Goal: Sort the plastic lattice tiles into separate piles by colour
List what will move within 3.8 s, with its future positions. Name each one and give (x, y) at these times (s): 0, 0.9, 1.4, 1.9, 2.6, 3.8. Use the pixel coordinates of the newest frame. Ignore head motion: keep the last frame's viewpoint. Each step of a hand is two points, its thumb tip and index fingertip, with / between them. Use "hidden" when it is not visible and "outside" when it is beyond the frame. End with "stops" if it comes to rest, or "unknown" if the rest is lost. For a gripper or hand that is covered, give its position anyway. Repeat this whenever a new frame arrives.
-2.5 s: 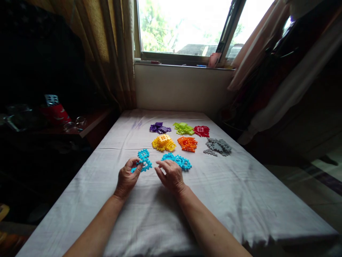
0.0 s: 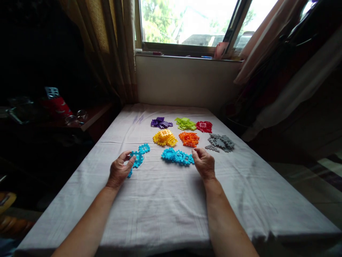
blue lattice tile: (137, 159) (163, 157) (194, 158) stops
solid blue tile: (137, 160) (137, 160) (137, 160) (137, 160) (138, 158) (197, 150)
left hand: (135, 157)/(132, 154) (149, 166)/(149, 159) (131, 157)/(131, 155) (132, 162)/(129, 156) (136, 162)/(135, 158) (130, 161)/(126, 160)
right hand: (192, 151)/(190, 152) (170, 156)/(169, 156) (201, 154)/(197, 154) (200, 153)/(199, 154) (203, 150)/(200, 150) (205, 150)/(202, 154)

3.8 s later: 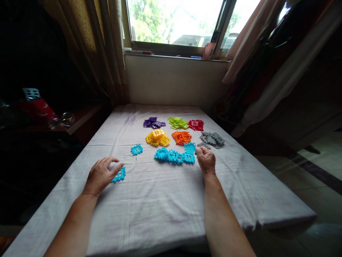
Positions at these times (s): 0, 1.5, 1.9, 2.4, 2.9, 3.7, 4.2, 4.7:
solid blue tile: (190, 148) (186, 155) hidden hidden hidden hidden hidden hidden
blue window-pattern tile: (119, 174) (150, 166) (157, 163) (184, 154) (184, 155) hidden hidden hidden
blue square lattice tile: (137, 150) (137, 150) (137, 150) (137, 149) (145, 147) hidden hidden hidden
pile of blue tiles: (172, 156) (172, 156) (172, 156) (172, 156) (172, 156) (171, 155) (174, 155) (190, 155)
left hand: (122, 163)/(118, 162) (153, 174)/(152, 158) (159, 172)/(157, 154) (137, 153)/(136, 151) (145, 151)/(144, 145) (161, 161)/(156, 149) (173, 162)/(165, 148) (188, 159)/(180, 149)
right hand: (197, 147)/(194, 152) (161, 160)/(160, 156) (164, 158)/(162, 157) (191, 151)/(188, 151) (191, 150)/(189, 150) (184, 149)/(185, 146) (181, 150)/(182, 147) (194, 149)/(193, 148)

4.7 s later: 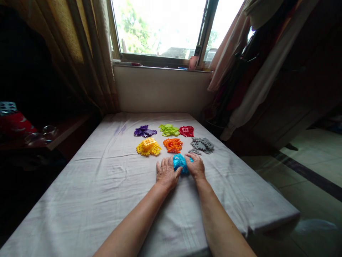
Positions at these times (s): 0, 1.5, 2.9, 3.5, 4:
pile of yellow tiles: (149, 148) (147, 146) (131, 143) stops
left hand: (179, 168)/(172, 157) (107, 166)/(110, 164) (101, 133)/(98, 135) (107, 140)/(105, 138) (120, 166)/(119, 160)
right hand: (186, 157)/(184, 156) (134, 153)/(139, 148) (142, 162)/(141, 167) (141, 162)/(143, 168) (144, 161)/(143, 163)

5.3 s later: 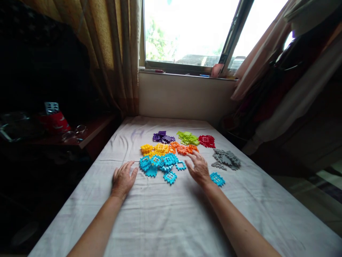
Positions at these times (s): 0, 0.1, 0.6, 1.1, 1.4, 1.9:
pile of blue tiles: (159, 165) (159, 165) (154, 169) stops
pile of orange tiles: (183, 149) (184, 149) (184, 149) (184, 149) (184, 149) (174, 146)
pile of grey tiles: (227, 159) (227, 159) (227, 159) (222, 157) (218, 157) (184, 157)
left hand: (135, 168)/(134, 162) (137, 169)/(136, 162) (140, 172)/(140, 162) (134, 167)/(132, 162) stops
right hand: (186, 161)/(186, 155) (201, 167)/(202, 163) (159, 159)/(161, 153) (226, 148)/(227, 146) (221, 150)/(222, 150) (179, 150)/(178, 146)

